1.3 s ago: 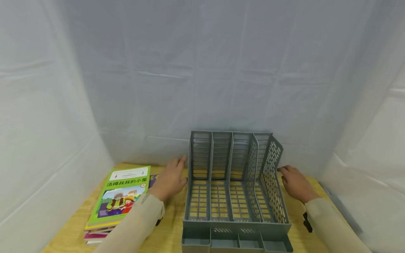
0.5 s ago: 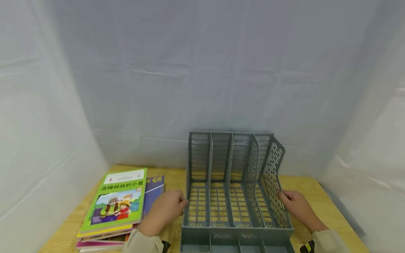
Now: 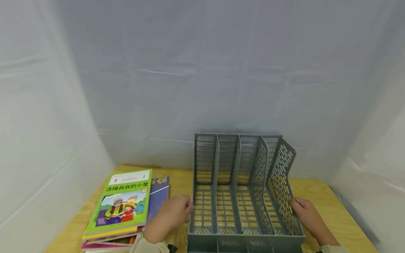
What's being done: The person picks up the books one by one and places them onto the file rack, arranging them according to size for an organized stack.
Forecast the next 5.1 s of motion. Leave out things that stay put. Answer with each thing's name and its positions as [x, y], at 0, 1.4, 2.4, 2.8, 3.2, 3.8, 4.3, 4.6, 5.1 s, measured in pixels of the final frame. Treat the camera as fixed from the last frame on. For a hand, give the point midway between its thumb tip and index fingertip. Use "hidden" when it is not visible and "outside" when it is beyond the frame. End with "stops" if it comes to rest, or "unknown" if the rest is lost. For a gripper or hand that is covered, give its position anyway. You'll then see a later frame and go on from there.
green illustrated book: [121, 202] [121, 202] [122, 203] [120, 203] [114, 200] [116, 165] [116, 170] [128, 169] [122, 169]
left hand: [188, 207] [186, 204] [110, 205] [103, 201] [95, 196] [106, 183] [119, 188] [121, 182] [124, 181]

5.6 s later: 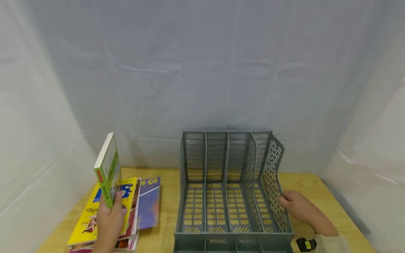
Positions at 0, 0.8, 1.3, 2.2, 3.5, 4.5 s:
green illustrated book: [109, 170] [139, 180] [127, 169] [137, 181] hidden [175, 173]
left hand: [111, 182] [132, 174] [120, 169] [133, 176] unknown

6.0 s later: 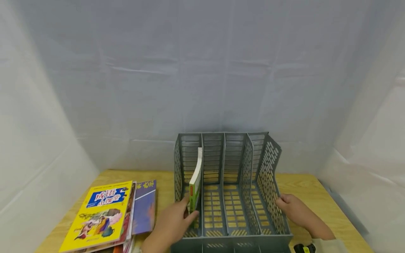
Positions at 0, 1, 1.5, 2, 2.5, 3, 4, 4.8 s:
green illustrated book: [196, 184] [197, 184] [196, 184] [197, 184] [197, 185] [196, 184] [182, 188] [184, 189]
left hand: [190, 199] [192, 199] [192, 199] [192, 199] [192, 199] [191, 198] [177, 194] [103, 195]
right hand: [272, 199] [271, 199] [271, 199] [271, 199] [272, 191] [269, 189] stops

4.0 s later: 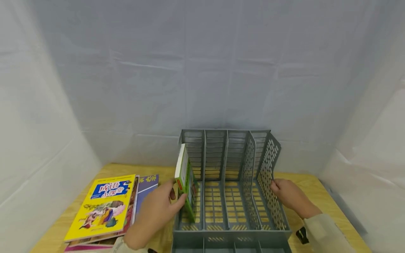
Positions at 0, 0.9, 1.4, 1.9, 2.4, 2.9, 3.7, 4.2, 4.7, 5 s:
yellow illustrated book: [105, 207] [105, 207] [108, 204] [106, 205] [106, 191] [118, 179] [158, 175] [168, 172] [180, 175] [187, 174]
left hand: [179, 189] [107, 187] [100, 204] [94, 203] [90, 183] [110, 170] [154, 166] [163, 165] [175, 165] [182, 166]

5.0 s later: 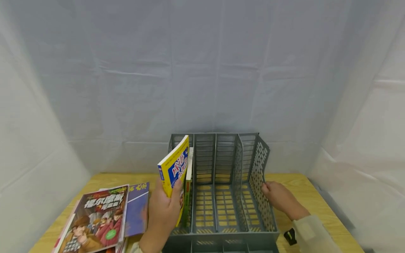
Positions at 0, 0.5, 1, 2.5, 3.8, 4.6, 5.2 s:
yellow illustrated book: [177, 180] [182, 192] [181, 194] [187, 188] [184, 191] stops
left hand: [172, 172] [177, 182] [178, 195] [184, 189] [165, 202] [166, 203] [153, 202]

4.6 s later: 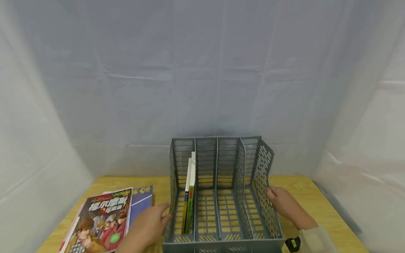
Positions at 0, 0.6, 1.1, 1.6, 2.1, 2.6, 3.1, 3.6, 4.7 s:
dark red detective book: [101, 223] [101, 223] [101, 223] [101, 223] [102, 222] [103, 221] [106, 217] [113, 216] [115, 196]
left hand: [168, 206] [156, 205] unknown

